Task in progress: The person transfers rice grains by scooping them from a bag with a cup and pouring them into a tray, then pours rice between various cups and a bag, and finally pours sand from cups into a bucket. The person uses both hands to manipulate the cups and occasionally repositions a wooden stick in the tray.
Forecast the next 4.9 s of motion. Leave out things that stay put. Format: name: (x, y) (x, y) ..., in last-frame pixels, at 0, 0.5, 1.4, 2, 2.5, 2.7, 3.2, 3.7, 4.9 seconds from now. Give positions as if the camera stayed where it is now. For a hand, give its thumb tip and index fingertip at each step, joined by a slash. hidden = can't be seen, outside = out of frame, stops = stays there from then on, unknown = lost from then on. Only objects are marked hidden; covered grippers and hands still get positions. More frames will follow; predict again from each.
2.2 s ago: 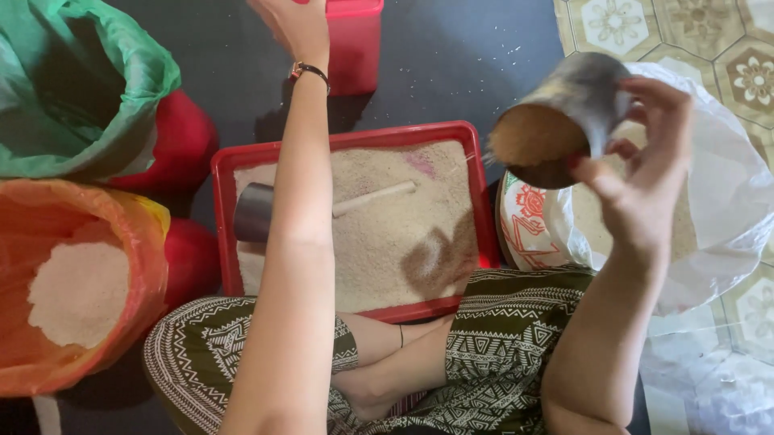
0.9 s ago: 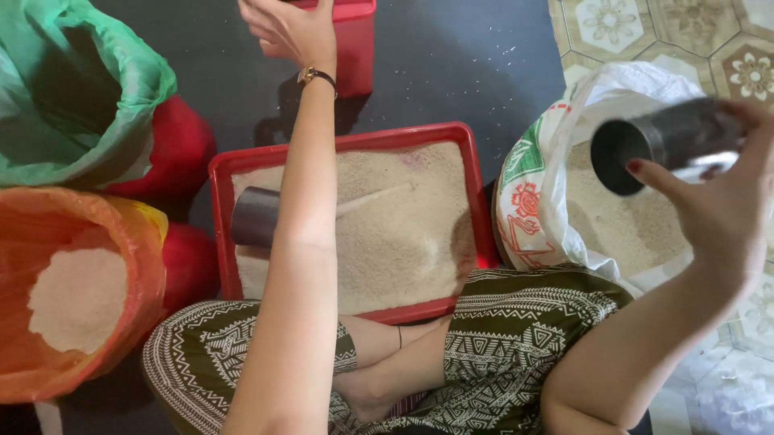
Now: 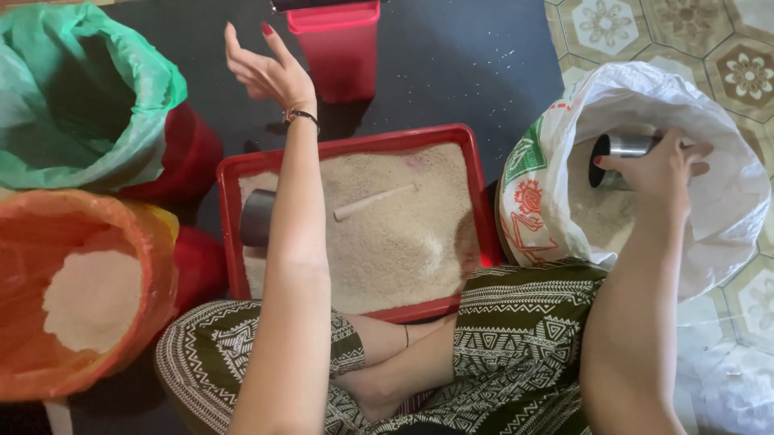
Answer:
shiny metal cup with green and pink label: (629, 161) (574, 170) (606, 133) (424, 181) (408, 184) (401, 182) (577, 106) (618, 105) (569, 186)
dark grey cup with orange mark: (259, 219) (259, 219) (259, 219) (259, 219) (259, 219) (259, 219) (259, 219) (259, 219) (262, 247)
left hand: (269, 31)/(230, 28) (299, 101)/(299, 110) (393, 206)/(383, 202) (377, 197)/(380, 188) (372, 177)/(375, 177) (363, 141)/(331, 129) (317, 2)/(247, 35) (311, 3)/(248, 24) (257, 219)/(241, 212)
right hand: (599, 165)/(663, 135) (549, 186)/(553, 146) (618, 185)/(666, 101) (432, 223)/(417, 170) (423, 224)/(389, 184) (416, 225)/(394, 174) (585, 152)/(640, 76) (634, 121)/(684, 78) (559, 211)/(564, 178)

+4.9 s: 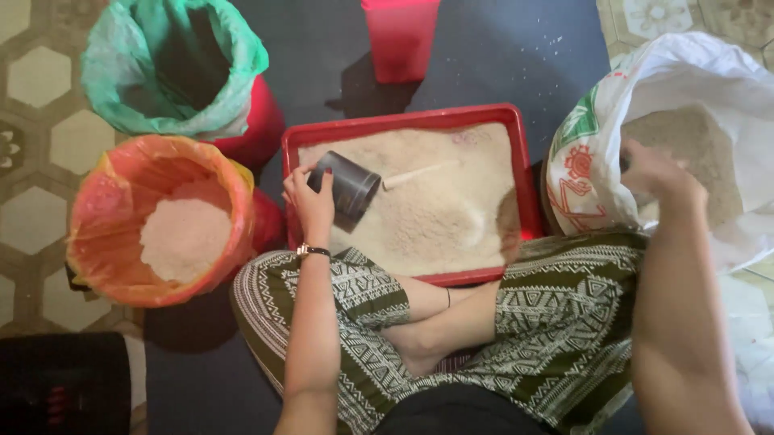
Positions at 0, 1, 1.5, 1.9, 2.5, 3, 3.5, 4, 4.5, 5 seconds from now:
shiny metal cup with green and pink label: (626, 162) (582, 101) (488, 128) (472, 137) (460, 142) (462, 141) (602, 75) (682, 133) (617, 147) (613, 130)
wooden stick: (416, 174) (416, 174) (416, 174) (415, 176) (414, 179) (413, 181) (428, 173) (443, 151) (432, 150) (432, 150)
left hand: (331, 176)/(318, 170) (344, 176)/(325, 168) (402, 179)/(398, 162) (401, 199)/(410, 170) (393, 196)/(400, 178) (400, 191)/(397, 184) (420, 188)/(414, 175) (430, 158)/(427, 139) (415, 208)/(409, 195) (394, 216)/(385, 207)
right hand: (615, 185)/(621, 156) (604, 126)/(626, 80) (482, 167)/(504, 112) (473, 180)/(479, 122) (473, 180)/(462, 134) (474, 176)/(459, 137) (562, 118)/(642, 55) (645, 151)/(697, 118) (594, 150)/(615, 138) (631, 118)/(633, 115)

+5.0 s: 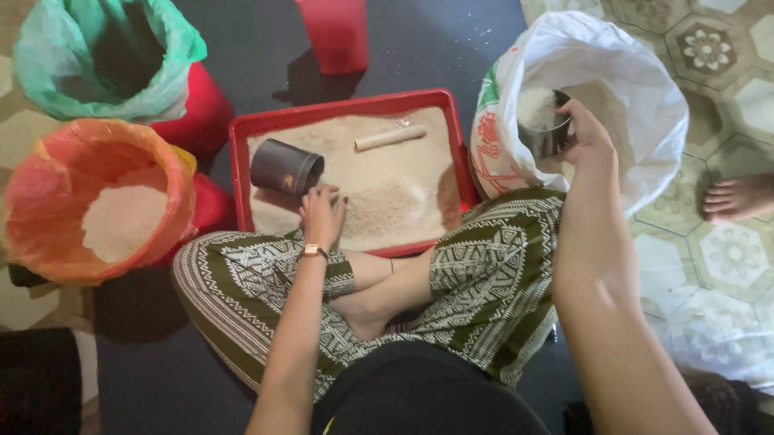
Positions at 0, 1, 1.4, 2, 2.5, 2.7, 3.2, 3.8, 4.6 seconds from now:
shiny metal cup with green and pink label: (543, 121) (413, 133) (392, 151) (383, 138) (376, 142) stops
left hand: (346, 200)/(339, 191) (357, 217)/(354, 202) (355, 203)/(355, 192) (358, 191)/(353, 179) (359, 194)/(348, 175) (362, 192)/(349, 175) (360, 200)/(344, 176) (357, 196)/(349, 181) (351, 198)/(348, 183)
right hand: (556, 109)/(560, 109) (424, 120)/(424, 108) (375, 158)/(401, 130) (365, 167)/(381, 130) (362, 173)/(372, 135) stops

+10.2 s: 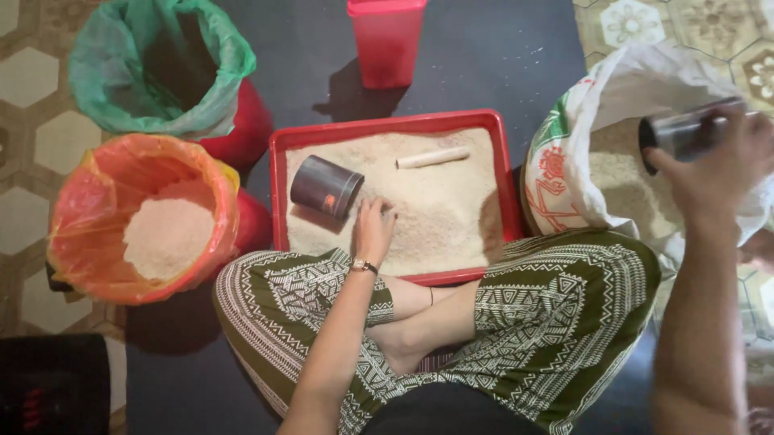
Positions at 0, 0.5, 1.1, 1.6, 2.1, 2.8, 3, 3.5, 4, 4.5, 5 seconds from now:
shiny metal cup with green and pink label: (689, 133) (645, 195) (634, 173) (573, 115) (440, 168) (423, 154) (424, 150) (685, 93) (667, 155) (612, 159) (599, 180)
left hand: (392, 217)/(389, 208) (390, 219)/(387, 209) (441, 226)/(437, 194) (413, 207)/(406, 175) (392, 191)/(380, 171) (380, 186)/(371, 168) (384, 187)/(373, 169) (404, 190)/(384, 167) stops
right hand: (648, 159)/(710, 118) (613, 212)/(645, 178) (667, 172)/(659, 164) (622, 125)/(576, 115) (430, 192)/(452, 145) (421, 191)/(426, 145) (423, 189)/(420, 150) (618, 117)/(713, 86) (645, 181)/(647, 154) (589, 175)/(620, 144) (584, 190)/(591, 171)

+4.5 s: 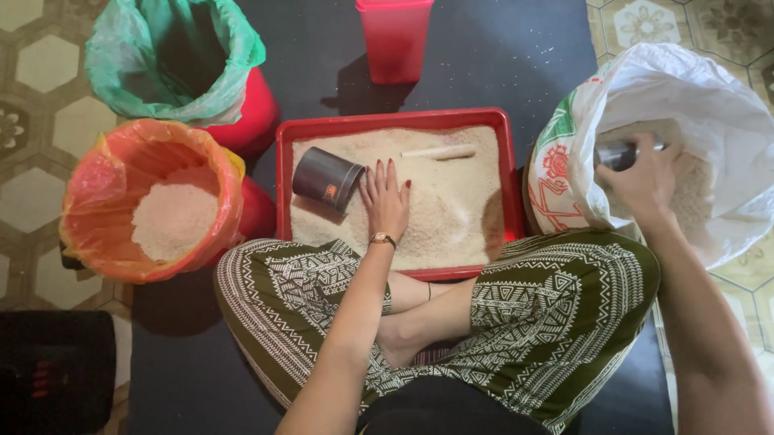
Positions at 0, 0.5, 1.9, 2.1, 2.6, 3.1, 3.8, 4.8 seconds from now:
shiny metal cup with green and pink label: (624, 155) (610, 176) (444, 152) (445, 143) (707, 127) (652, 199) (655, 170) (460, 159)
left hand: (408, 182)/(390, 160) (408, 183)/(390, 161) (389, 184)/(382, 168) (392, 183)/(381, 165) (427, 199)/(413, 171) (409, 192)/(392, 167) (421, 194)/(405, 165) (420, 147)/(419, 148)
right hand: (600, 171)/(633, 140) (593, 186)/(602, 167) (434, 188)/(441, 145) (439, 181)/(430, 151) (656, 154)/(711, 108) (636, 210)/(658, 184) (696, 173)/(678, 163) (446, 189)/(463, 142)

